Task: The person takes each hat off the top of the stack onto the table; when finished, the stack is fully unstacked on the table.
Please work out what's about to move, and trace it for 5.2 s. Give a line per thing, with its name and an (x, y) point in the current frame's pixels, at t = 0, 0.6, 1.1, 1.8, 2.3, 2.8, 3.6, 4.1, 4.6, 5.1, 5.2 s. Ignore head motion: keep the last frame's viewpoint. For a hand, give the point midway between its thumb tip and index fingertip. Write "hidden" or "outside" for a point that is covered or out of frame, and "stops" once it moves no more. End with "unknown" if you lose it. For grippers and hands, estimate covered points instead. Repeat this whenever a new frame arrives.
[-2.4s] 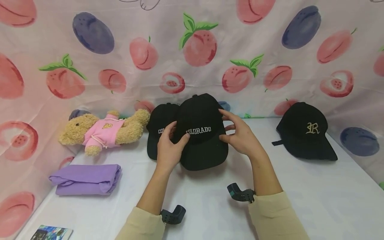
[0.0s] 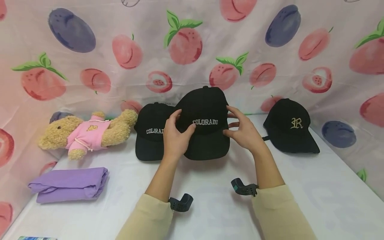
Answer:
black COLORADO baseball cap: (205, 123) (205, 123) (210, 122) (217, 124) (222, 124) (226, 124) (231, 125) (233, 127) (235, 128) (238, 128) (240, 128)
left hand: (189, 117) (190, 117) (195, 117) (201, 119) (206, 119) (209, 119) (215, 120) (217, 122) (218, 125) (222, 125) (223, 125)
right hand: (225, 118) (226, 119) (230, 118) (237, 120) (241, 120) (244, 120) (250, 121) (251, 122) (252, 123) (256, 123) (256, 122)

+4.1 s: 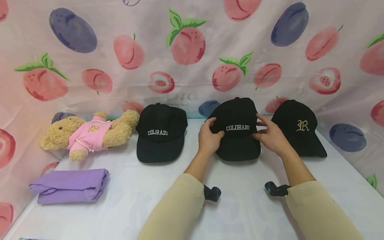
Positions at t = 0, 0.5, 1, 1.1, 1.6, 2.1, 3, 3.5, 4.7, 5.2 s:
black COLORADO baseball cap: (236, 129) (238, 130) (241, 129) (243, 129) (248, 129) (251, 130) (254, 129) (256, 128) stops
left hand: (220, 124) (221, 126) (225, 127) (226, 127) (232, 128) (235, 128) (238, 129) (240, 127) (242, 126) (237, 128)
right hand: (255, 124) (256, 125) (260, 125) (260, 124) (266, 124) (268, 124) (270, 123) (272, 122) (274, 120) (278, 121)

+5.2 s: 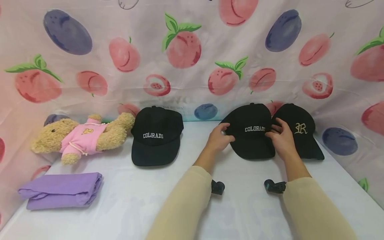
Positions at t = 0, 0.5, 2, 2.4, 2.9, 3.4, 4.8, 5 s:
left hand: (232, 131) (224, 131) (214, 128) (211, 128) (206, 127) (206, 128) (189, 129) (186, 129)
right hand: (272, 125) (277, 123) (259, 115) (251, 113) (240, 115) (233, 115) (209, 116) (206, 116)

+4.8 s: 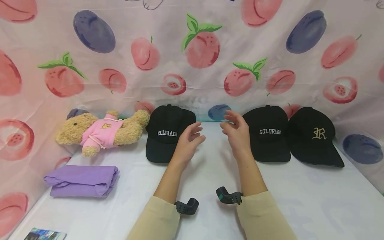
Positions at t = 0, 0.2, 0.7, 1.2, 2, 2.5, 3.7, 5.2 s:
left hand: (204, 129) (201, 128) (194, 128) (190, 126) (172, 121) (162, 122) (159, 131) (161, 133)
right hand: (225, 117) (222, 116) (213, 116) (208, 119) (204, 123) (199, 126) (190, 136) (188, 138)

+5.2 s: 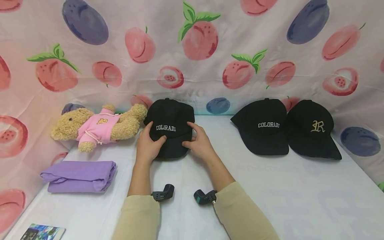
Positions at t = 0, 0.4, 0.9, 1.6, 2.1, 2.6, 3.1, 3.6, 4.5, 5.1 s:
black COLORADO baseball cap: (170, 129) (170, 128) (170, 128) (171, 129) (170, 127) (170, 124) (171, 121) (172, 118) (175, 116) (177, 116)
left hand: (159, 128) (159, 128) (159, 127) (159, 129) (158, 125) (159, 122) (160, 120) (161, 117) (165, 115) (168, 115)
right hand: (186, 133) (186, 132) (187, 132) (188, 133) (187, 131) (188, 128) (190, 125) (191, 122) (195, 121) (198, 121)

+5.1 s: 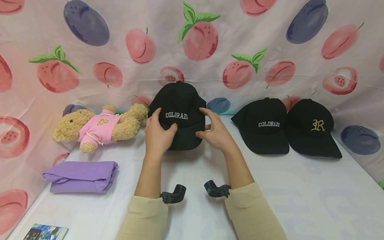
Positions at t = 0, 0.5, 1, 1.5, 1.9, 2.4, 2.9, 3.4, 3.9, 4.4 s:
black COLORADO baseball cap: (178, 116) (181, 115) (183, 116) (185, 116) (187, 115) (191, 115) (193, 115) (199, 115) (206, 117) (208, 118)
left hand: (169, 115) (171, 115) (174, 116) (177, 116) (178, 116) (181, 116) (184, 117) (189, 119) (197, 123) (200, 125)
right hand: (199, 121) (201, 121) (204, 121) (207, 120) (209, 120) (212, 120) (215, 120) (221, 120) (228, 121) (230, 122)

